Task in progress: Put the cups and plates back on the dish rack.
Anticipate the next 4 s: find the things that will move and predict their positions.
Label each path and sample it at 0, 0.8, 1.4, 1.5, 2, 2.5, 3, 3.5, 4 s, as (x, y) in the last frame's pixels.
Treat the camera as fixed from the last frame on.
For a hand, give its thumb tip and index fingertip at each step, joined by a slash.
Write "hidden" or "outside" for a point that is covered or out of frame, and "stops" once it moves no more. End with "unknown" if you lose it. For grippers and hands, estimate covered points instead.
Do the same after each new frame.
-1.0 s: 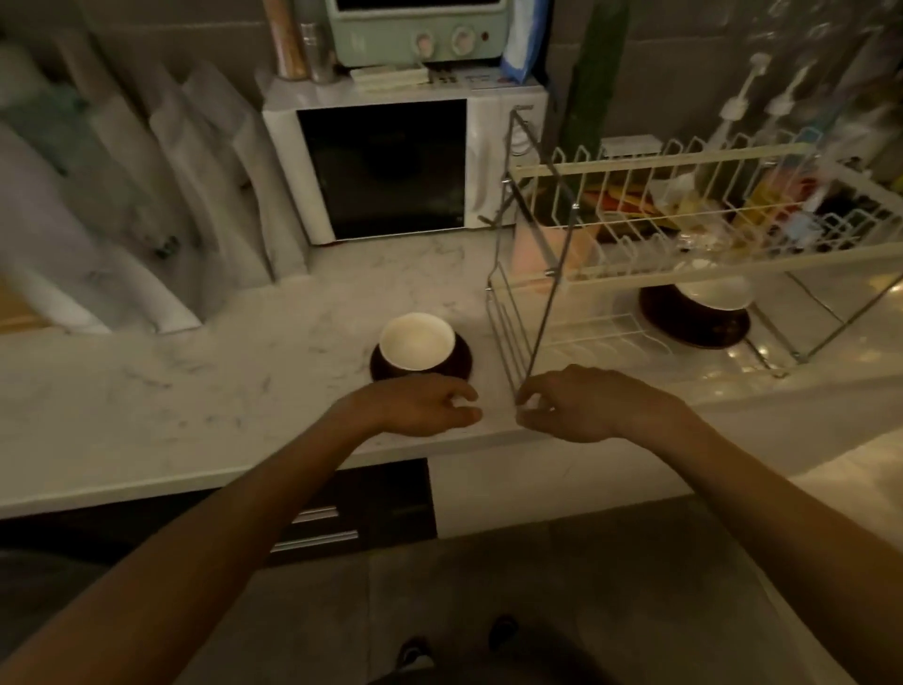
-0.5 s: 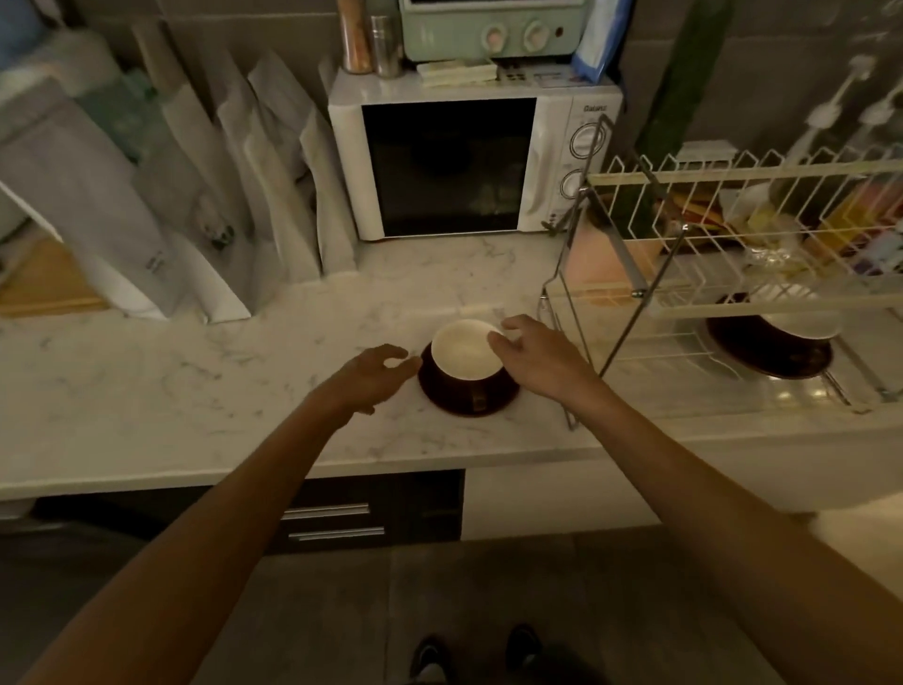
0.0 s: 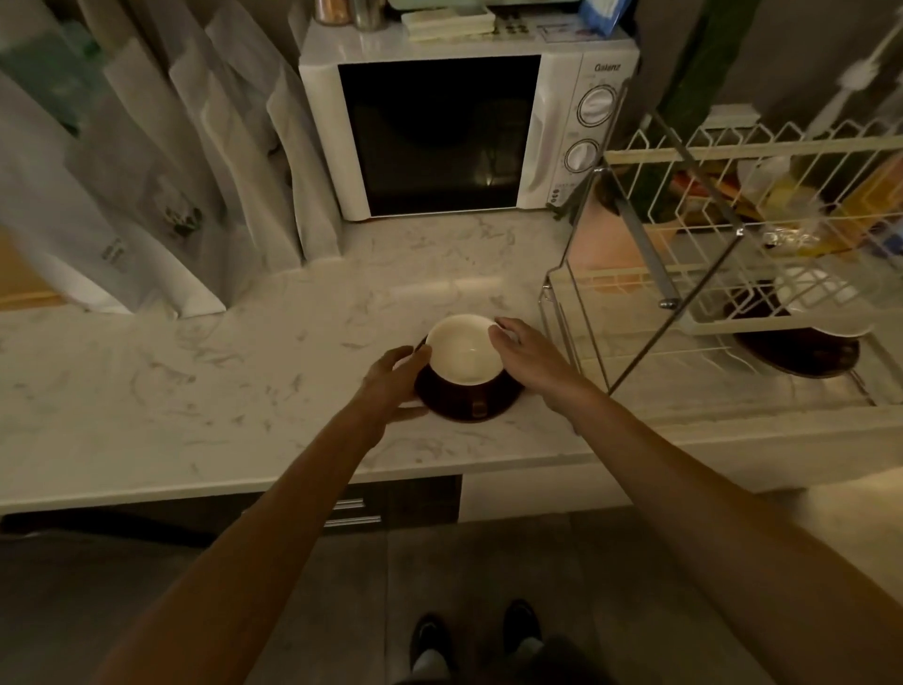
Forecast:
brown and white cup with saucer: (467, 370) (452, 406) (533, 501) (570, 511) (711, 496) (723, 387) (685, 348) (684, 334) (677, 334)
left hand: (430, 348)/(416, 349) (417, 389)/(410, 375) (502, 483)/(492, 452) (540, 498)/(526, 461) (707, 497)/(675, 446) (731, 384)/(690, 347) (684, 338)/(663, 318) (682, 305)/(673, 304) (674, 329)/(641, 319)
right hand: (491, 323)/(494, 317) (486, 360)/(473, 350) (586, 456)/(570, 433) (625, 467)/(606, 442) (778, 453)/(750, 429) (787, 348)/(767, 333) (725, 328)/(727, 322) (715, 317)/(722, 317) (734, 323)/(723, 318)

